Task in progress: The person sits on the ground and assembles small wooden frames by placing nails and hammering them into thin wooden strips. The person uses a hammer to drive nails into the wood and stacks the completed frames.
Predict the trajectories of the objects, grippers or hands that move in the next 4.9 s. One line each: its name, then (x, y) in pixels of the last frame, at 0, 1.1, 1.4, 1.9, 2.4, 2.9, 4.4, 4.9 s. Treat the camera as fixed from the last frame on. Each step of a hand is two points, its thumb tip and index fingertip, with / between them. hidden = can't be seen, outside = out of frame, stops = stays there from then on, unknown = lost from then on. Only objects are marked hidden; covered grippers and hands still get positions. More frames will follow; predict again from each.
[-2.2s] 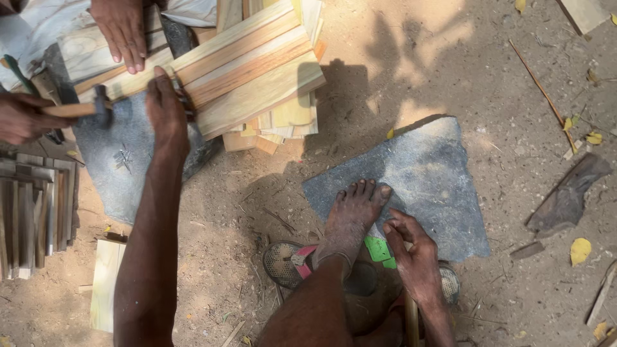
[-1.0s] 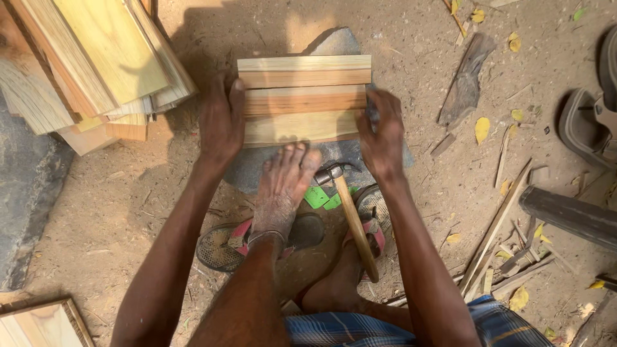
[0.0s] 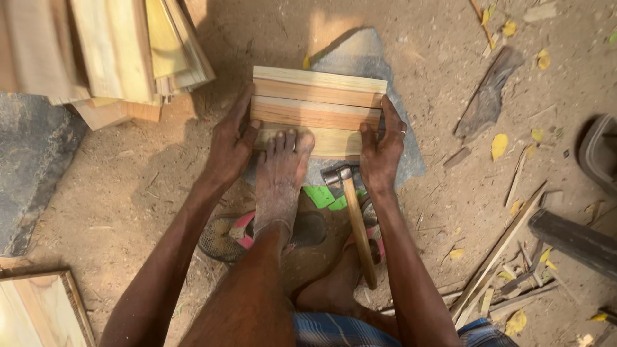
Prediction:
claw hammer with wooden handle: (356, 222) (356, 222) (356, 222) (356, 222) (356, 222) (345, 197) (339, 217) (358, 236)
cream and orange wooden strip: (319, 87) (314, 74) stops
pale yellow wooden strip: (314, 143) (314, 133) (314, 135) (324, 130) stops
left hand: (257, 122)/(251, 86) (250, 146)/(250, 125) (258, 148)/(246, 130) (238, 151)/(241, 144) outside outside outside (239, 190)/(232, 183)
right hand: (365, 127)/(385, 100) (369, 161)/(389, 126) (368, 156)/(392, 124) (390, 143)/(401, 116) (370, 169)/(382, 142) (370, 198)/(365, 182) (338, 227)/(347, 192) (346, 229)/(354, 197)

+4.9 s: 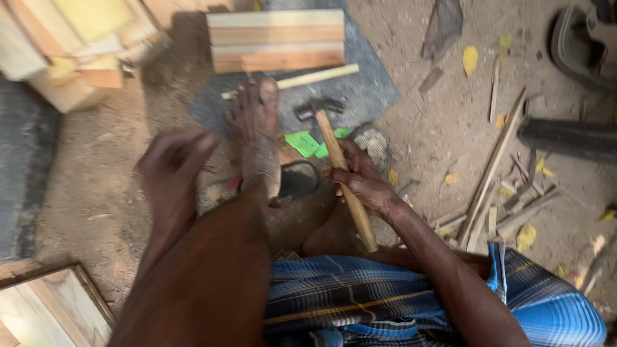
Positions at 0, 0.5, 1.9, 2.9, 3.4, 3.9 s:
claw hammer with wooden handle: (341, 172) (348, 170) (361, 124) (349, 125) (356, 106) (369, 109)
pale yellow wooden strip: (291, 82) (291, 82) (235, 92) (299, 92) (296, 88) (298, 86)
left hand: (212, 143)/(204, 138) (302, 75)/(303, 63) (299, 82)/(292, 82) (296, 88)/(288, 83) stops
right hand: (333, 174)/(337, 143) (339, 179)/(344, 146) (364, 154)/(354, 131) (360, 154)/(347, 128) (357, 147)/(350, 121) (362, 149)/(361, 123)

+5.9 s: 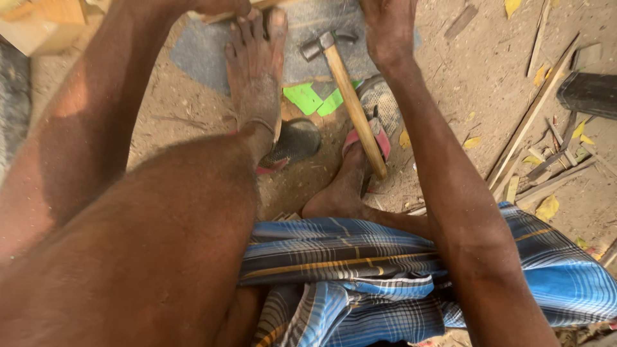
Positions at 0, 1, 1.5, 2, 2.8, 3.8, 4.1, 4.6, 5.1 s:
claw hammer with wooden handle: (350, 99) (350, 99) (350, 99) (341, 111) (414, 30) (388, 60) (402, 71) (361, 78) (367, 101)
pinkish-orange wooden strip: (236, 8) hidden hidden hidden hidden outside (264, 3) (238, 12) (238, 12)
pale yellow wooden strip: hidden hidden hidden hidden hidden outside (290, 35) (265, 53) (265, 53)

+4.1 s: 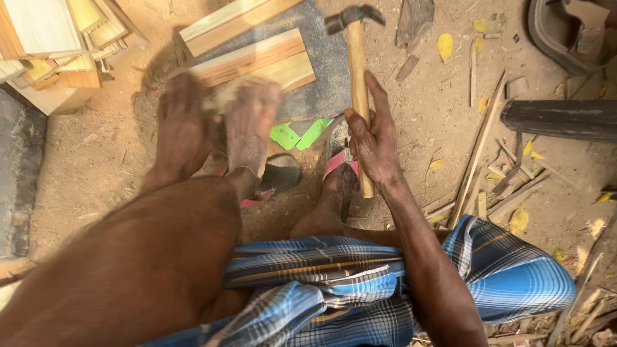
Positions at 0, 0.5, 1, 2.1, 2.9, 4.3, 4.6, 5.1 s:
claw hammer with wooden handle: (360, 98) (329, 108) (336, 125) (346, 110) (340, 115) (330, 120) stops
cream and orange wooden strip: (236, 19) (236, 19) (236, 19) (236, 19) (236, 19) (196, 8) (198, 21) (229, 44)
pinkish-orange wooden strip: (247, 60) (232, 65) stops
pale yellow wooden strip: (270, 81) (258, 90) stops
left hand: (219, 121)/(201, 83) (187, 126)/(162, 102) (222, 107)/(200, 88) (27, 224)/(27, 212) outside (135, 139)/(137, 139) (147, 107)/(146, 106) (207, 41)/(210, 38)
right hand: (349, 116)/(369, 76) (321, 116)/(330, 74) (331, 138)/(336, 97) (330, 130)/(342, 113) (329, 128)/(342, 111) (254, 9)/(238, 9) (256, 25)/(244, 27) (263, 48)/(247, 44)

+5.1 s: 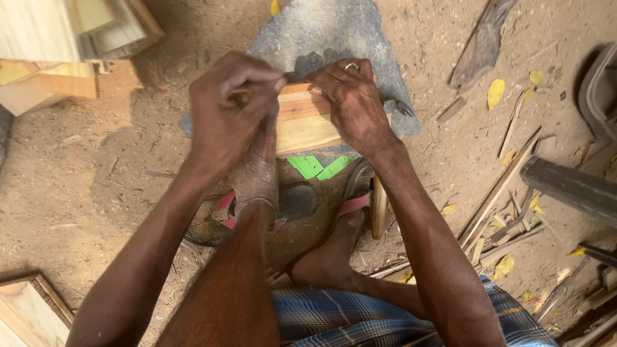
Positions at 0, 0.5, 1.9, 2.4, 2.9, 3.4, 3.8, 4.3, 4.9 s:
claw hammer with wooden handle: (380, 183) hidden (377, 160) (360, 165) (378, 126) (362, 100) (380, 97) (441, 154) (363, 88)
cream and orange wooden strip: (299, 89) (319, 74) (313, 49) (324, 54) (318, 54) (314, 57) (315, 52) (309, 52) (307, 55)
left hand: (275, 82)/(279, 80) (268, 82)/(265, 66) (280, 40)/(283, 34) (305, 56)/(305, 36) (305, 53)/(308, 49) (305, 55)/(301, 56) (305, 53)/(297, 57) (312, 63)/(299, 43) (312, 58)/(298, 27)
right hand: (324, 84)/(309, 77) (344, 140)/(353, 112) (364, 183)/(379, 134) (346, 186)/(348, 148) (367, 171)/(387, 130) (366, 147)/(369, 117) (367, 147)/(373, 120) (377, 168)/(385, 162) (354, 142)/(361, 116)

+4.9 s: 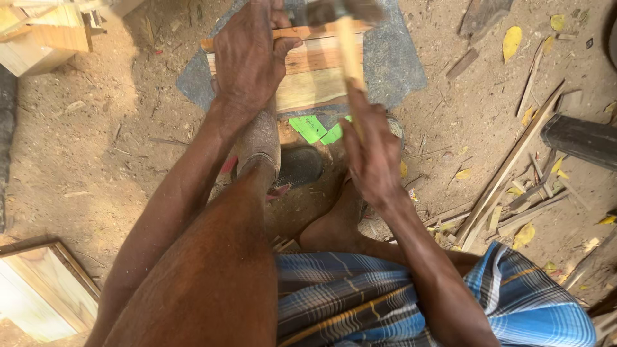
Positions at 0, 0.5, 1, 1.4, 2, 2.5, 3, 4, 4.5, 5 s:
claw hammer with wooden handle: (352, 66) (371, 90) (318, 82) (346, 94) (316, 95) (383, 175) (361, 152) (515, 315) stops
cream and orange wooden strip: (291, 34) (288, 27) (285, 16) (289, 15) (291, 14) (298, 22) (294, 26) outside (339, 15) (341, 26)
pinkish-orange wooden strip: (297, 56) (297, 56) (297, 56) (297, 56) (297, 56) (297, 56) (297, 56) (330, 66) (309, 56) (330, 53)
pale yellow wooden strip: (297, 90) (297, 90) (297, 90) (297, 90) (297, 90) (297, 90) (297, 90) (323, 87) hidden hidden
left hand: (299, 37)/(279, 4) (296, 36)/(276, 14) (289, 22)/outside (285, 30)/outside (287, 28)/outside (285, 30)/(284, 17) (288, 45)/(282, 29) (280, 31)/outside (294, 68)/(313, 18) (286, 65)/(295, 31)
right hand: (347, 124)/(351, 96) (359, 121)/(360, 95) (348, 117)/(344, 82) (353, 114)/(363, 76) (336, 92)/(352, 52) (353, 134)/(373, 110) (347, 124)/(355, 96) (357, 108)/(350, 33) (363, 53)/(368, 48) (406, 37)/(432, 2)

